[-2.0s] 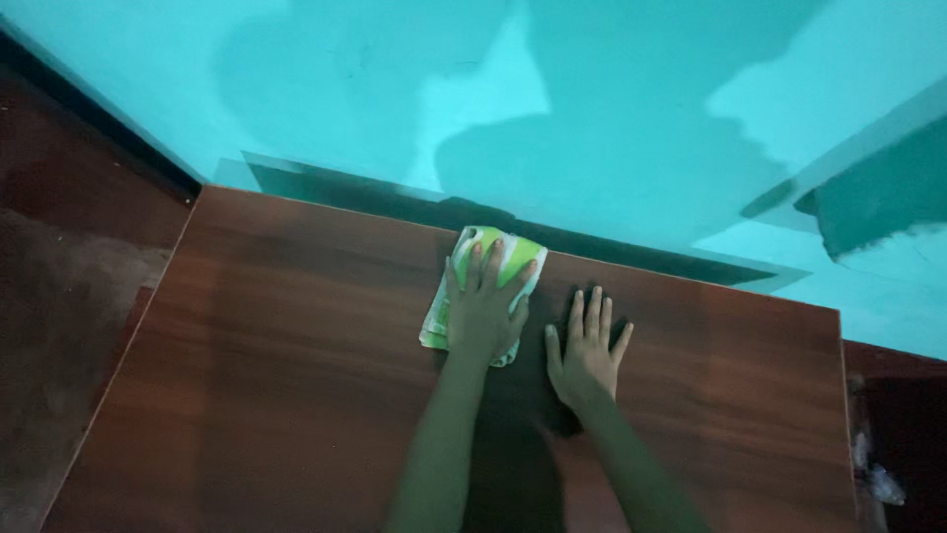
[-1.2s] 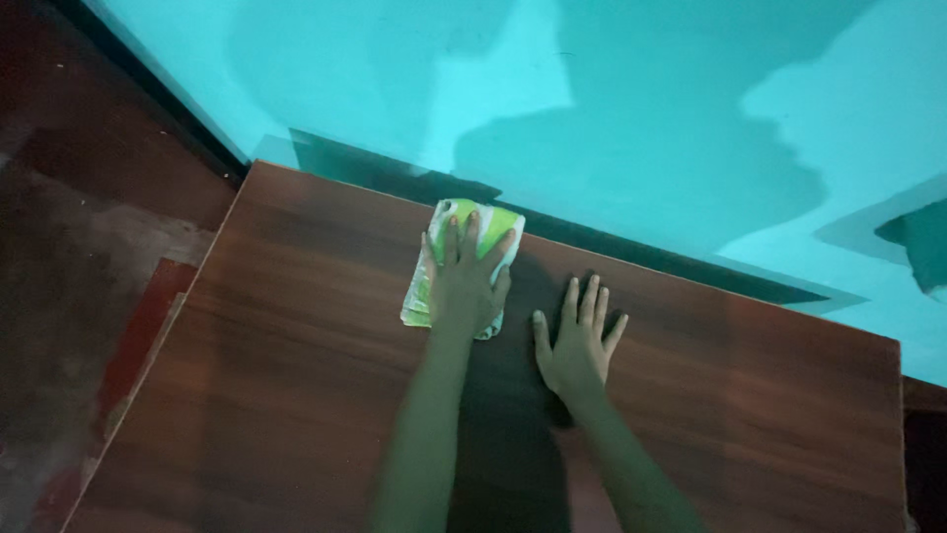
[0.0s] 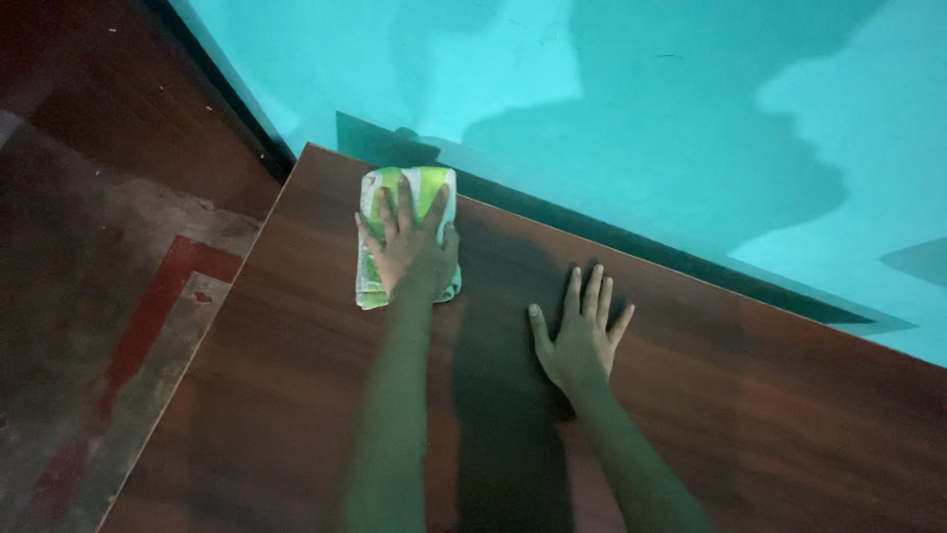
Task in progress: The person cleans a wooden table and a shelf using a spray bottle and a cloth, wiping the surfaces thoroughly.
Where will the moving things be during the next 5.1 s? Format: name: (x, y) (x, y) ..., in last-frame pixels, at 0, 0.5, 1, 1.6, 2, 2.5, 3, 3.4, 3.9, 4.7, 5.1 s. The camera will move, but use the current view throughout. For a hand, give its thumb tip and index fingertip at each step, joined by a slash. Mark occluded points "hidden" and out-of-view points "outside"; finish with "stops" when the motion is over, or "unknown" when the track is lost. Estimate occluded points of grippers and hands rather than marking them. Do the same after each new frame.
green and white folded cloth: (408, 237) (359, 243) (311, 289) (285, 336) (283, 362) (305, 387) (378, 374) (436, 374) (503, 387) (587, 437) (602, 476)
left hand: (449, 222)/(442, 185) (394, 222)/(379, 183) (344, 260)/(317, 225) (313, 301)/(282, 268) (313, 328)/(280, 296) (345, 351)/(309, 316) (420, 354)/(398, 312) (482, 360)/(462, 318) (552, 382)/(540, 331) (637, 451)/(642, 400) (652, 495)/(664, 446)
right hand: (532, 309)/(581, 271) (525, 312)/(573, 272) (523, 338)/(568, 294) (513, 354)/(559, 310) (512, 366)/(558, 322) (520, 388)/(561, 342) (541, 398)/(585, 353) (565, 405)/(608, 360) (596, 412)/(636, 368) (668, 456)/(692, 416) (668, 489)/(699, 447)

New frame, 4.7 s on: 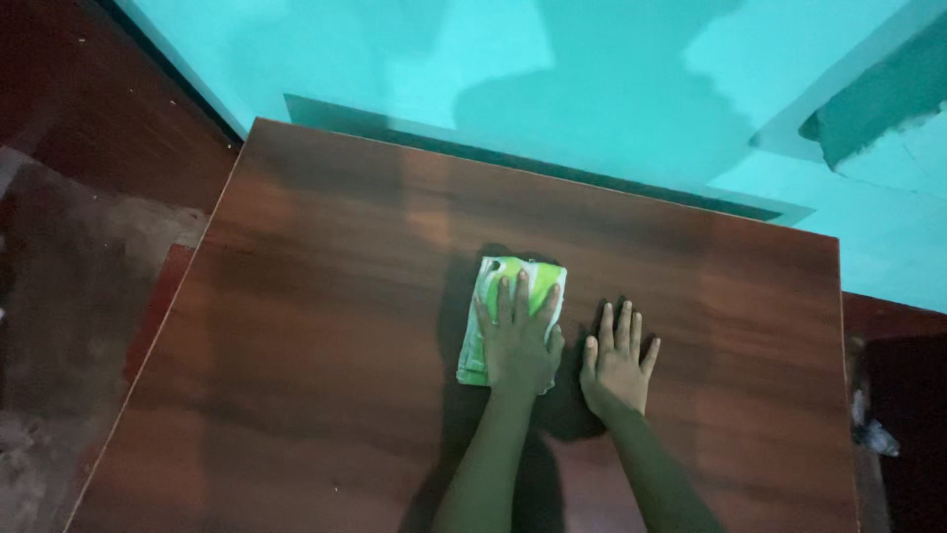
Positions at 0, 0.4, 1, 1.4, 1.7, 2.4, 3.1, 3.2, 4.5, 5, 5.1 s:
green and white folded cloth: (512, 323) (526, 352) (514, 384) (489, 401) (449, 399) (335, 388) (265, 392) (255, 393) (194, 462) (216, 502) (232, 509)
left hand: (556, 330)/(554, 284) (570, 364)/(573, 318) (558, 396)/(559, 355) (533, 410)/(535, 370) (491, 405)/(493, 362) (377, 383)/(376, 342) (306, 378)/(298, 339) (295, 380)/(285, 339) (236, 429)/(201, 394) (259, 461)/(219, 430) (277, 467)/(237, 435)
right hand: (591, 340)/(612, 305) (592, 366)/(617, 329) (575, 385)/(597, 348) (546, 400)/(572, 362) (529, 406)/(557, 365) (460, 412)/(498, 367) (425, 419)/(467, 371) (422, 419)/(465, 371) (420, 440)/(453, 386) (437, 467)/(460, 409) (443, 477)/(465, 418)

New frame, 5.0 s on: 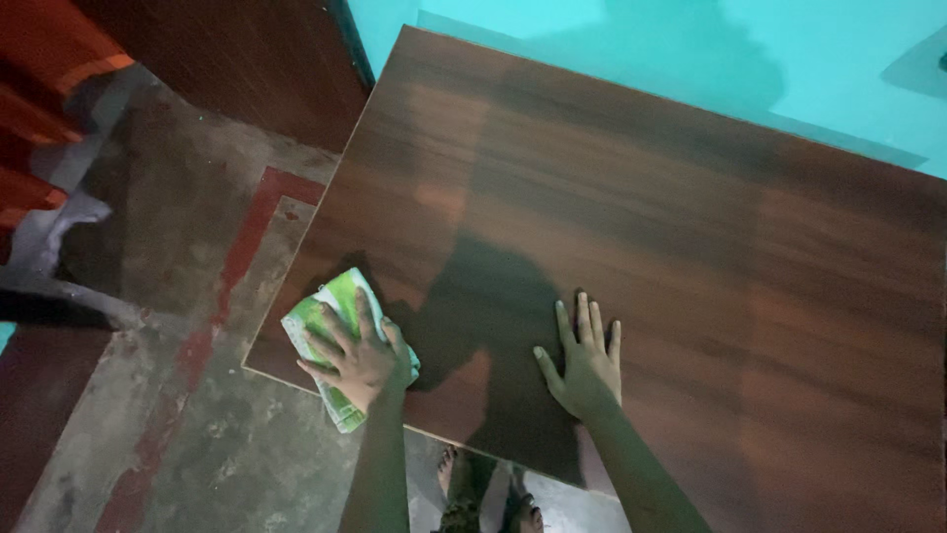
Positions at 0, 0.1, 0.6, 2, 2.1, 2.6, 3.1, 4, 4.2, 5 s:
green and white folded cloth: (351, 346) (364, 354) (419, 360) (581, 403) (593, 407) (608, 411) (618, 431) (670, 429) (691, 431) (779, 436)
left hand: (385, 321)/(356, 289) (400, 328)/(371, 295) (456, 340)/(434, 303) (620, 400)/(606, 355) (616, 397)/(602, 355) (540, 362)/(533, 339) (553, 364)/(543, 339) (619, 383)/(595, 340) stops
right hand: (538, 349)/(563, 304) (543, 358)/(567, 312) (553, 371)/(573, 324) (625, 402)/(631, 358) (605, 409)/(612, 359) (566, 418)/(582, 361) (572, 433)/(581, 384) (632, 435)/(641, 380) (653, 433)/(664, 384) (738, 424)/(756, 382)

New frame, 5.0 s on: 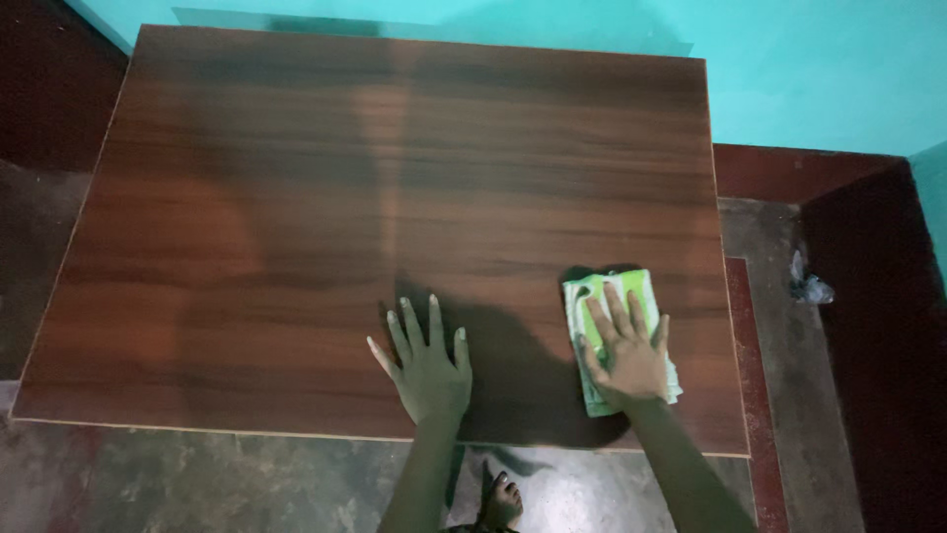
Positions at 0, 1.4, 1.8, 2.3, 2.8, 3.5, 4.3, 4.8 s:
green and white folded cloth: (620, 341) (620, 280) (587, 270) (538, 270) (508, 281) (499, 293) (513, 230) (568, 202)
left hand: (458, 332)/(428, 300) (463, 324)/(432, 290) (433, 293)/(404, 262) (416, 276)/(392, 242) (412, 275)/(387, 242) (424, 257)/(390, 231) (447, 248)/(407, 219) (450, 247)/(412, 217)
right hand: (584, 342)/(592, 296) (581, 276)/(602, 231) (551, 267)/(563, 224) (503, 278)/(503, 232) (479, 320)/(474, 267) (467, 334)/(442, 305) (482, 250)/(472, 211) (532, 211)/(531, 170)

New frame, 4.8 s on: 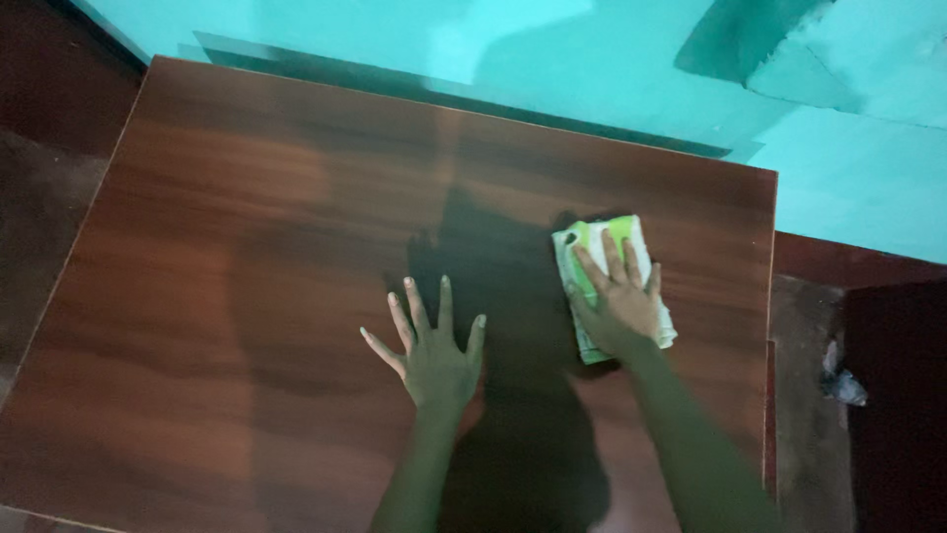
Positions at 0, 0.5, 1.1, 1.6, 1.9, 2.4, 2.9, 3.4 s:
green and white folded cloth: (613, 287) (661, 289) (698, 309) (721, 284) (723, 250) (675, 206) (607, 193) (528, 190)
left hand: (479, 321)/(443, 282) (488, 317)/(452, 280) (517, 320)/(482, 274) (524, 288)/(493, 244) (515, 268)/(484, 220) (502, 251)/(471, 210) (483, 248)/(449, 209) (450, 246)/(414, 210)
right hand: (572, 290)/(577, 246) (619, 281)/(636, 243) (668, 280)/(713, 261) (697, 254)/(745, 237) (693, 223)/(738, 200) (636, 188)/(670, 155) (566, 183)/(592, 142) (485, 193)/(495, 148)

